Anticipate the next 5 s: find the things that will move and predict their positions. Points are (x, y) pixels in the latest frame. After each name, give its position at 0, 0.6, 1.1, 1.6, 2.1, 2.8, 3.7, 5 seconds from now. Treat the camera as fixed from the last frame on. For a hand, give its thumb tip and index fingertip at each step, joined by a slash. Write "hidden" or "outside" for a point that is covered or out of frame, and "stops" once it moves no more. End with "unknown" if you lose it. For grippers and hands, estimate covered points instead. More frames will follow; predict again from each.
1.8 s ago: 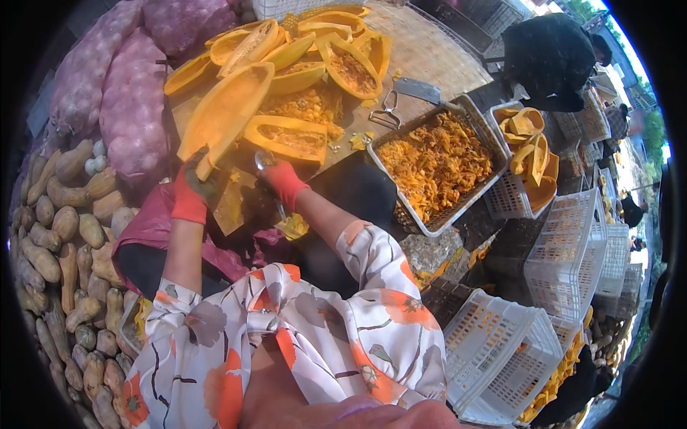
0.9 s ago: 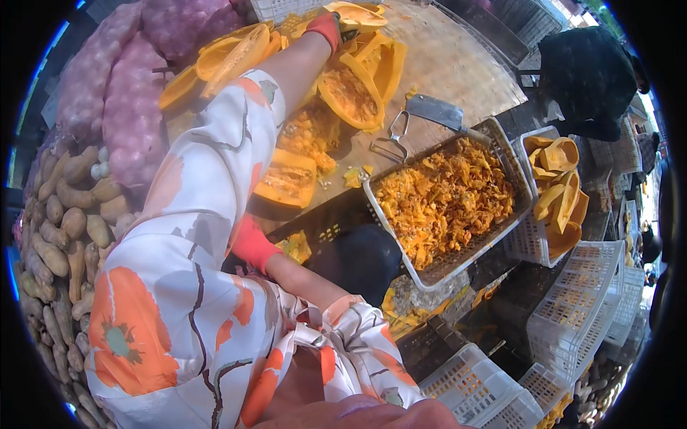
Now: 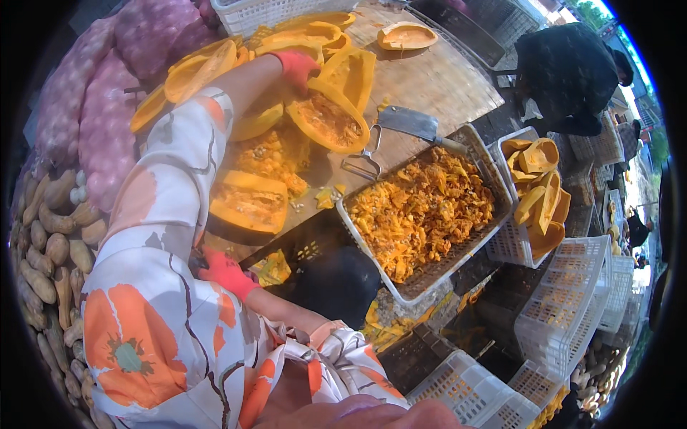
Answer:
long squash half with seeds: (327, 118) (342, 136) (150, 195) (159, 224) (154, 222) (144, 221) (144, 213) (118, 228)
metal scooping spoon: hidden (197, 253) (178, 223) (185, 199) (183, 202) (180, 206) hidden hidden
left hand: (302, 95)/(315, 76) (322, 112)/(325, 97) (145, 212)/(144, 203) (160, 241)/(154, 228) (160, 231)/(156, 222) (162, 220)/(156, 215) (163, 213)/(159, 207) (149, 216)/(138, 203)
right hand: (201, 269)/(203, 255) (199, 267)/(203, 256) (182, 237)/(182, 225) (183, 212)/(191, 205) (201, 176)/(210, 173) (188, 207)/(195, 201) (202, 186)/(208, 180) (208, 154)/(216, 149)

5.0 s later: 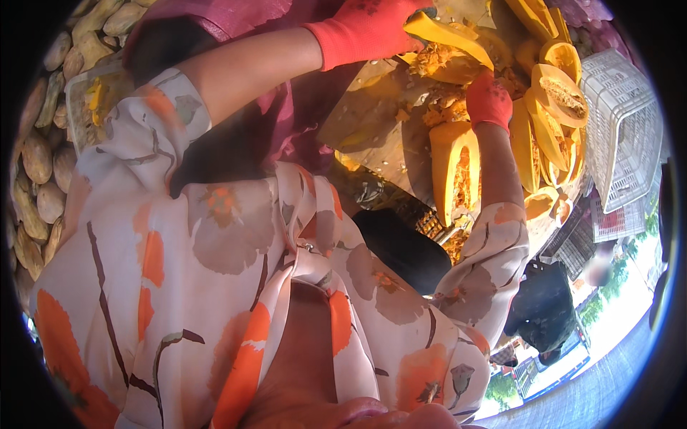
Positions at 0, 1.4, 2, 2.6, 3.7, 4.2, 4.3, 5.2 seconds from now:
long squash half with seeds: (447, 49) (451, 58) (449, 55) (446, 49) (453, 61) (420, 47) (427, 34) (436, 80)
metal scooping spoon: hidden hidden (432, 61) (449, 78) (411, 86) (459, 93) (478, 92) hidden
left hand: (420, 45)/(428, 12) (422, 50)/(423, 21) (419, 45)/(417, 23) (421, 29)/(418, 12) outside (416, 4)/outside (400, 6)/outside (399, 74)/(406, 50)
right hand: (481, 81)/(483, 84) (480, 78)/(481, 78) (442, 74)/(445, 76) (452, 90)/(463, 79) (405, 106)/(416, 102) (448, 107)/(453, 107) (465, 98)/(467, 101) (459, 101)/(461, 102)

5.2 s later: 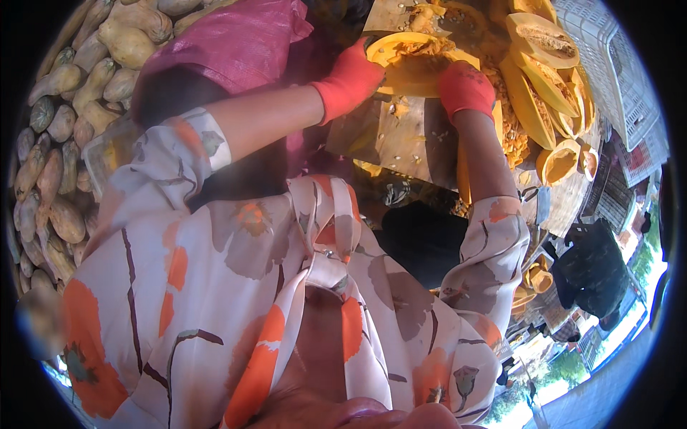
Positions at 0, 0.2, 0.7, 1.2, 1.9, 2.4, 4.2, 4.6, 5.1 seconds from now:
long squash half with seeds: (419, 63) (421, 68) (429, 67) (440, 60) (439, 49) (427, 50) (433, 46) (430, 40) (604, 107)
metal scooping spoon: hidden hidden (403, 75) hidden hidden hidden hidden (450, 84) hidden
left hand: (381, 69)/(381, 44) (382, 72)/(381, 44) (387, 70)/(384, 45) (406, 59)/(406, 34) (400, 40)/(417, 10) (391, 39)/(417, 8) (396, 42)/(403, 20) (377, 39)/(378, 18) (508, 13)/(511, 2)
right hand: (449, 77)/(452, 78) (458, 84)/(459, 87) (422, 82)/(428, 84) (452, 74)/(453, 81) (451, 69)/(453, 70) (473, 78)/(478, 80) (493, 53)/(493, 61) (465, 74)/(460, 74) (596, 97)/(609, 100)

